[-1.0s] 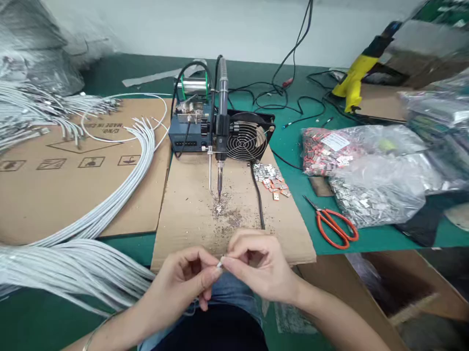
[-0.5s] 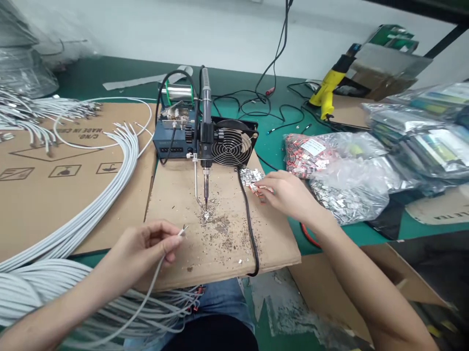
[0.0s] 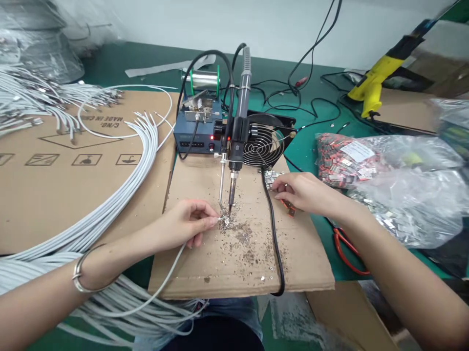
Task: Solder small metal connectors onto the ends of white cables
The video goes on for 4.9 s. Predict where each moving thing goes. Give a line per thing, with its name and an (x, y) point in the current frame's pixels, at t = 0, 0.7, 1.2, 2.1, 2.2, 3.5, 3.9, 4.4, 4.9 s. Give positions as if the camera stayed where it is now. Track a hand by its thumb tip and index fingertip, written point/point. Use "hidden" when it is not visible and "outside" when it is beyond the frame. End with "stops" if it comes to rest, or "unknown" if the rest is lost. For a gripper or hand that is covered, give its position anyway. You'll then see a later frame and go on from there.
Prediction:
white cable: (163, 285) (163, 282) (166, 278) (172, 267) (172, 266) (171, 272) stops
metal USB connector with orange insert: (277, 192) (268, 203) (236, 216) stops
left hand: (221, 223)/(217, 227) (223, 224)/(222, 227) (223, 224)/(223, 228) (224, 222)/(220, 234) (225, 221)/(221, 234) (224, 222)/(227, 224) stops
right hand: (278, 194)/(274, 196) (267, 207)/(265, 211) (231, 221)/(235, 215) (232, 221)/(234, 216) (232, 221)/(234, 216) (232, 220)/(234, 215) (231, 223)/(232, 217) (233, 219)/(233, 215) (233, 220)/(233, 215)

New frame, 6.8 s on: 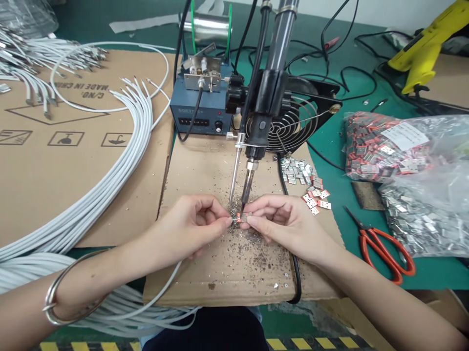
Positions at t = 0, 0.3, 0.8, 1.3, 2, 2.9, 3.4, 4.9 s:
right hand: (242, 225)/(243, 218) (242, 225)/(245, 219) (245, 222)/(243, 219) (245, 222)/(245, 219) (245, 222)/(246, 219) (246, 226)/(246, 220) (246, 226)/(246, 220) outside

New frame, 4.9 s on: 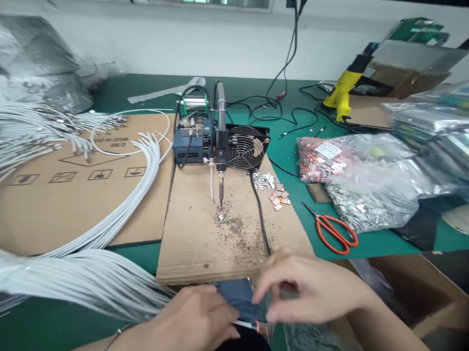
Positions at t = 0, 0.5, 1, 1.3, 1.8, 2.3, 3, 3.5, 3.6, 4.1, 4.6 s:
white cable: hidden (116, 206) (182, 280) (227, 312) (233, 293) (231, 297) (224, 288) (222, 277) (223, 277) (230, 278) (227, 279)

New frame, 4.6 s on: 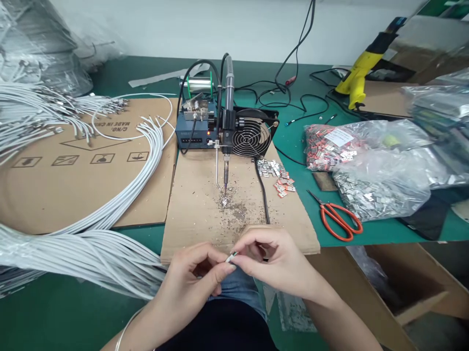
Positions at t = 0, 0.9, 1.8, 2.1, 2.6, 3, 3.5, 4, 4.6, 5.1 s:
white cable: (229, 259) (226, 266) (178, 275) (171, 266) (177, 250) (178, 237) (179, 233) stops
metal USB connector with orange insert: hidden hidden (284, 188) (279, 186) (248, 198) (228, 192) stops
left hand: (231, 266)/(230, 278) (226, 265)/(230, 287) (203, 242)/(197, 243) (210, 216)/(206, 219) (219, 203)/(222, 207) (219, 198)/(219, 206) (221, 198)/(226, 205) (223, 198)/(223, 205) stops
right hand: (231, 261)/(233, 265) (229, 269)/(231, 273) (287, 193)/(282, 194) (285, 192)/(287, 199) (250, 197)/(251, 199) (225, 194)/(227, 193) stops

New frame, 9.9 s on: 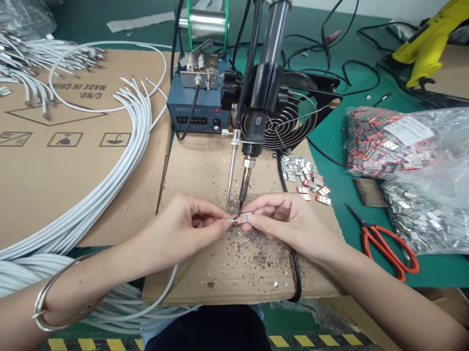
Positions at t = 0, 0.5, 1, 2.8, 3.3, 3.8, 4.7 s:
white cable: hidden hidden hidden (34, 184) hidden outside outside
left hand: (234, 225)/(240, 231) (233, 226)/(239, 231) (233, 227)/(240, 230) (53, 192)/(53, 208) unknown

